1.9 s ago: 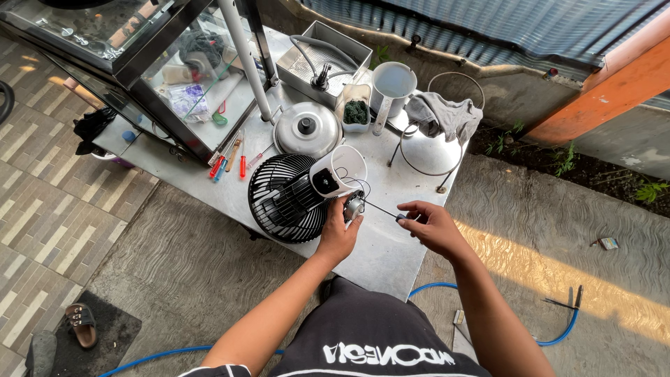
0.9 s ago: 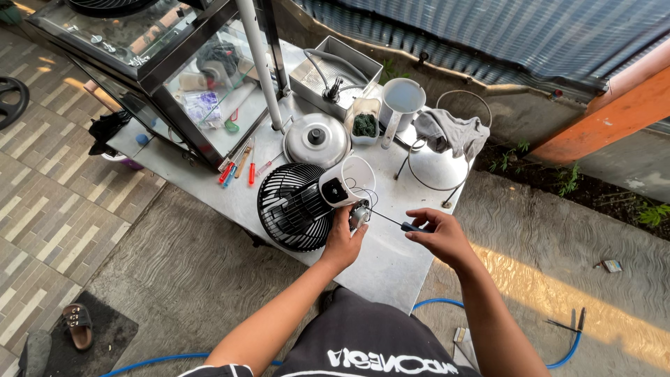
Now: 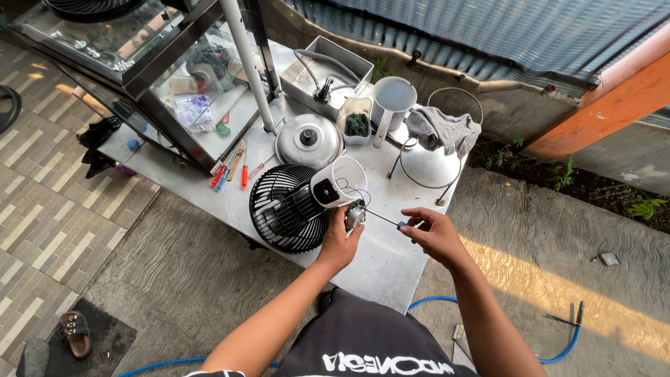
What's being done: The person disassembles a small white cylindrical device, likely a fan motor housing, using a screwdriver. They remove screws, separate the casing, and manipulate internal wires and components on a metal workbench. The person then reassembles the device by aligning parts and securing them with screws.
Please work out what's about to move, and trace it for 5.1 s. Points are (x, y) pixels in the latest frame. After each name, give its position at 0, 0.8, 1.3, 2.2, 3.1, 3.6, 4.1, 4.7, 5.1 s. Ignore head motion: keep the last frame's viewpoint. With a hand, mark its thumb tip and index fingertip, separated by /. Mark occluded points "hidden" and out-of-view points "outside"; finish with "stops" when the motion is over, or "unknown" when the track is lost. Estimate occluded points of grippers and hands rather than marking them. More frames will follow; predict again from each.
dark-handled screwdriver: (401, 225) (402, 226) (402, 228) (404, 228) (418, 227) (414, 228) (401, 235) (413, 244) (400, 247)
small silver motor with black mounting plate: (355, 216) (355, 216) (356, 216) (358, 215) (355, 218) (366, 201) stops
left hand: (362, 226)/(351, 202) (362, 227)/(351, 203) (364, 226)/(352, 202) (365, 226)/(354, 201) (364, 228)/(348, 206) (351, 227)/(339, 210) (362, 214)/(367, 210) (358, 225)/(355, 230) (350, 230)/(356, 229)
right hand: (402, 229)/(402, 213) (413, 225)/(408, 214) (409, 225)/(407, 216) (403, 238)/(404, 219) (417, 236)/(418, 225) (412, 238)/(412, 224) (400, 245)/(399, 232) (407, 234)/(413, 232) (405, 230)/(411, 228)

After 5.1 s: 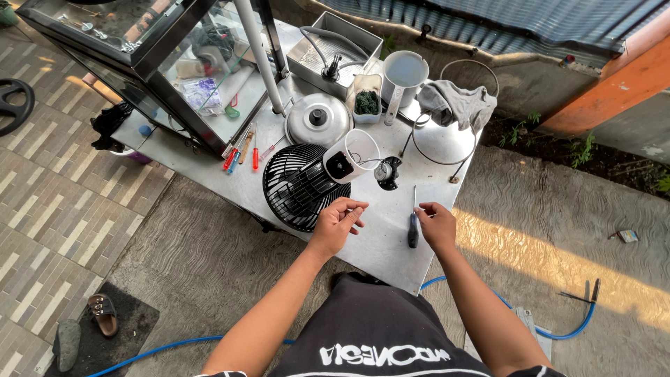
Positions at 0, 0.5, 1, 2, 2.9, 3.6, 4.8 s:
left hand: (361, 209)/(368, 208) (366, 206)/(367, 203) (367, 200)/(369, 197) (204, 193)/(220, 192) (132, 88)/(112, 65) (127, 84)/(105, 65) (313, 170)/(303, 157)
right hand: (416, 209)/(422, 207) (398, 192)/(397, 187) (393, 190)/(385, 182) (222, 195)/(210, 190) (140, 57)/(134, 47) (139, 54)/(135, 46) (392, 164)/(393, 155)

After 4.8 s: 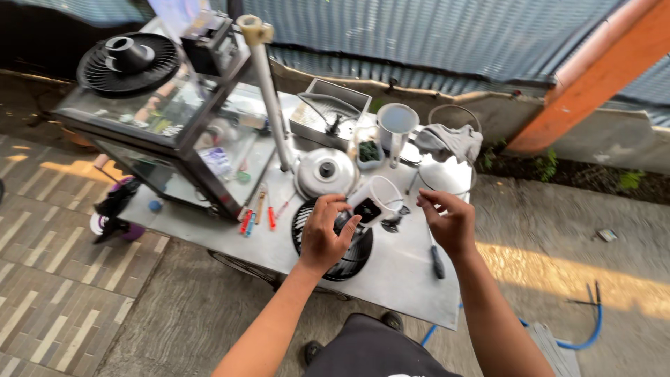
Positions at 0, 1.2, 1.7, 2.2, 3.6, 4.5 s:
dark-handled screwdriver: (435, 258) (438, 208) (444, 202) (456, 198) (453, 204) (448, 213)
small silver motor with black mounting plate: (394, 218) (405, 213) (413, 218) (420, 211) (416, 217) (393, 216)
left hand: (358, 217)/(346, 207) (401, 230)/(396, 225) (409, 227)/(404, 222) (424, 220)/(415, 202) (420, 227)/(410, 216) (395, 221)/(379, 204)
right hand: (422, 200)/(421, 191) (426, 217)/(428, 221) (427, 213)/(423, 214) (435, 209)/(432, 207) (431, 215)/(425, 213) (443, 224)/(429, 215)

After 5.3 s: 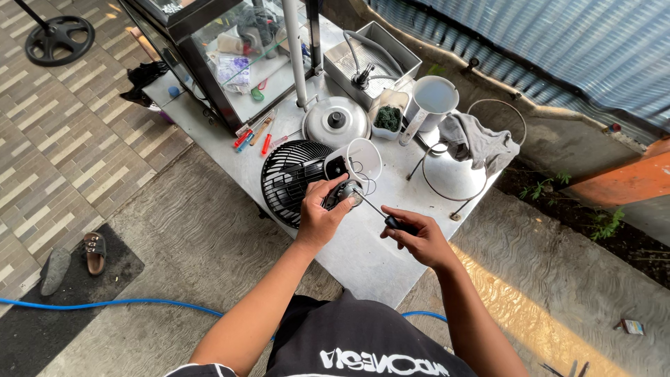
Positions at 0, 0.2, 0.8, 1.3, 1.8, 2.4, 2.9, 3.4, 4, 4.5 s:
dark-handled screwdriver: (389, 220) (389, 222) (388, 222) (380, 223) (367, 224) (358, 229) (349, 206) (356, 221) (355, 213) (359, 215)
small silver motor with black mounting plate: (344, 194) (343, 195) (343, 193) (336, 190) (330, 186) (324, 184) (329, 177) (328, 173) (324, 173) (322, 176)
left hand: (352, 200)/(349, 178) (352, 200)/(349, 177) (353, 202)/(344, 186) (344, 200)/(341, 178) (336, 199)/(336, 173) (332, 197)/(334, 173) (333, 187)/(334, 164) (332, 184)/(333, 160) (329, 184)/(328, 162) (328, 186)/(327, 164)
right hand: (388, 233)/(382, 209) (388, 233)/(382, 212) (388, 233)/(382, 209) (377, 233)/(372, 208) (363, 234)/(361, 208) (362, 227)/(350, 218) (358, 228)/(353, 208) (363, 216)/(343, 210) (350, 227)/(353, 200) (355, 226)/(359, 208)

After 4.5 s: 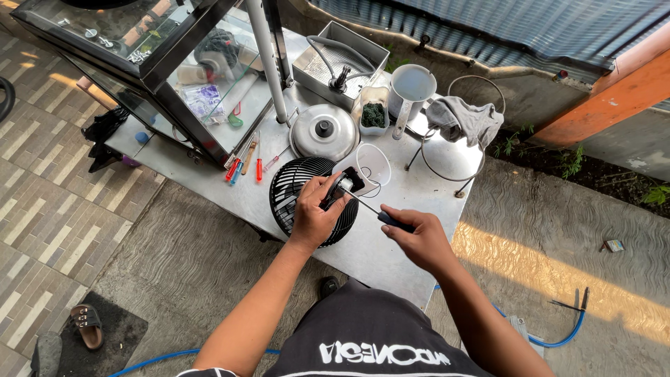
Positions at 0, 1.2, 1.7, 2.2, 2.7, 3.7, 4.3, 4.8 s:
small silver motor with black mounting plate: (339, 187) (334, 185) (332, 186) (331, 189) (332, 190) (332, 205) stops
left hand: (348, 197)/(340, 175) (343, 193)/(335, 170) (342, 195)/(333, 172) (341, 196)/(332, 173) (342, 198)/(332, 175) (343, 212)/(335, 188) stops
right hand: (385, 229)/(381, 210) (410, 213)/(383, 208) (397, 218)/(380, 207) (391, 229)/(386, 208) (386, 230)/(382, 211) (384, 236)/(382, 211) (380, 235)/(377, 214) (376, 239)/(377, 218)

